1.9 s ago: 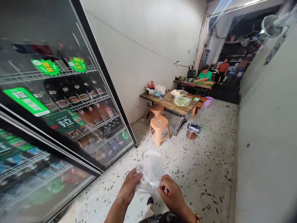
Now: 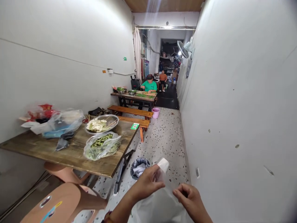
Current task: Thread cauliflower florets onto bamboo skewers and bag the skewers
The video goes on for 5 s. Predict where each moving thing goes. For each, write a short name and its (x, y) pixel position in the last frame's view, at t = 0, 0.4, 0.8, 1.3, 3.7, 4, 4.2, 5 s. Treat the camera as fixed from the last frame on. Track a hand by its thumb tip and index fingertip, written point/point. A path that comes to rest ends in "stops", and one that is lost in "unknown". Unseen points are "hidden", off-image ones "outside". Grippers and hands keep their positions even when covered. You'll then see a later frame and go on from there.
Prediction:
clear plastic bag: (160, 201) (164, 152) (169, 134) (157, 113) (127, 117) (125, 121) (123, 118) (121, 118)
left hand: (163, 187)/(159, 181) (161, 140)/(160, 140) (165, 123)/(162, 120) (160, 113)/(160, 116) (123, 118)/(123, 120) (124, 120)/(121, 124) (125, 118)/(122, 120) (119, 120)/(122, 122)
right hand: (173, 191)/(179, 202) (171, 148)/(177, 153) (175, 129)/(174, 132) (157, 115)/(160, 116) unknown

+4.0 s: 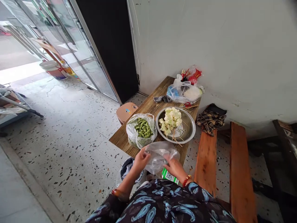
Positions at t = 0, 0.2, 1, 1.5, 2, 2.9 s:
clear plastic bag: (160, 156) (168, 151) (172, 146) (169, 146) (168, 148) (167, 150)
cauliflower skewer: hidden hidden (180, 113) (181, 113) (178, 116) (174, 119)
left hand: (152, 154)/(151, 147) (161, 157)/(160, 149) (160, 144)/(158, 149) (156, 144)/(155, 149) (155, 144)/(153, 149) (154, 148)/(153, 152)
right hand: (163, 166)/(162, 158) (159, 154)/(156, 152) (187, 116)/(186, 117) (188, 116)/(185, 117) unknown

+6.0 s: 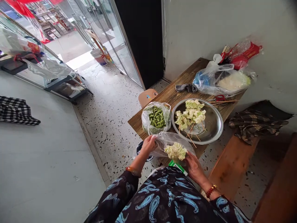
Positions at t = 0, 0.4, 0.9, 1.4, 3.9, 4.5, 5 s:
clear plastic bag: (171, 147) (172, 144) (168, 147) (168, 154) (170, 148) stops
cauliflower skewer: (176, 151) (173, 144) (174, 151) (172, 156) (177, 144) stops
left hand: (157, 137)/(159, 140) (165, 151)/(166, 153) (153, 138)/(152, 134) (169, 145)/(172, 142) (161, 144)/(160, 140) (161, 146)/(162, 145) (162, 142)/(163, 143)
right hand: (186, 160)/(182, 158) (178, 154)/(174, 156) (188, 161)/(182, 160) (186, 163)/(181, 164) (196, 148)/(192, 148) (177, 123)/(177, 123) (203, 107)/(200, 108)

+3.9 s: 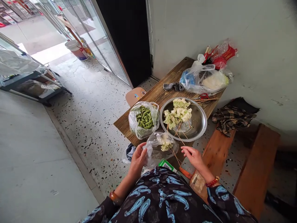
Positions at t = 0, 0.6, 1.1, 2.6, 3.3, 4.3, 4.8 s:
cauliflower skewer: (181, 103) (181, 103) (181, 102) (170, 128) (172, 130) (158, 115) (157, 120)
left hand: (147, 148)/(147, 144) (148, 150)/(149, 149) (149, 146)/(150, 146) (166, 123)/(169, 124) (170, 126)/(172, 124) (169, 124)/(169, 127) (167, 129)/(167, 132)
right hand: (183, 148)/(180, 147) (165, 123)/(165, 124) (189, 107)/(186, 108) (179, 138)/(175, 139) (179, 138)/(179, 142) (187, 126)/(182, 125) (179, 120)/(178, 118)

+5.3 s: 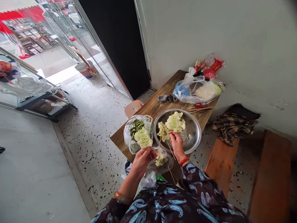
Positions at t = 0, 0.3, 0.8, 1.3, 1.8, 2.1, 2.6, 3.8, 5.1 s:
clear plastic bag: (158, 165) (158, 165) (158, 165) (158, 165) (156, 167) (153, 164) (148, 168) (151, 165) (153, 164)
cauliflower skewer: (143, 138) (146, 136) (152, 139) (174, 145) (158, 184) (158, 172) hidden (156, 166) (155, 163)
cauliflower skewer: (171, 129) (165, 132) (164, 139) (181, 140) (163, 179) (162, 171) hidden (159, 165) (160, 162)
left hand: (151, 148)/(153, 150) (153, 148)/(157, 149) (160, 154)/(163, 154) (147, 162)/(145, 150) (141, 163)/(143, 163) (140, 171)/(138, 159) (126, 179)/(125, 179) (141, 182)/(146, 171) (139, 178)/(143, 173)

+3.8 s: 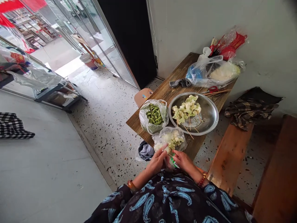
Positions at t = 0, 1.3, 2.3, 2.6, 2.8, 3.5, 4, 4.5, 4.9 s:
cauliflower skewer: (179, 114) (179, 114) (179, 109) (184, 106) (187, 102) (186, 105) (186, 104) (186, 109) (189, 111)
left hand: (168, 150)/(168, 144) (166, 147)/(168, 144) (163, 126)/(161, 123) (174, 119)/(172, 118) (175, 115)/(173, 115) (188, 98)/(184, 96) (191, 103)/(185, 98) (190, 104)/(187, 107) (196, 108)/(192, 110)
right hand: (173, 157)/(170, 153) (172, 156)/(168, 152) (179, 112)/(178, 112) unknown

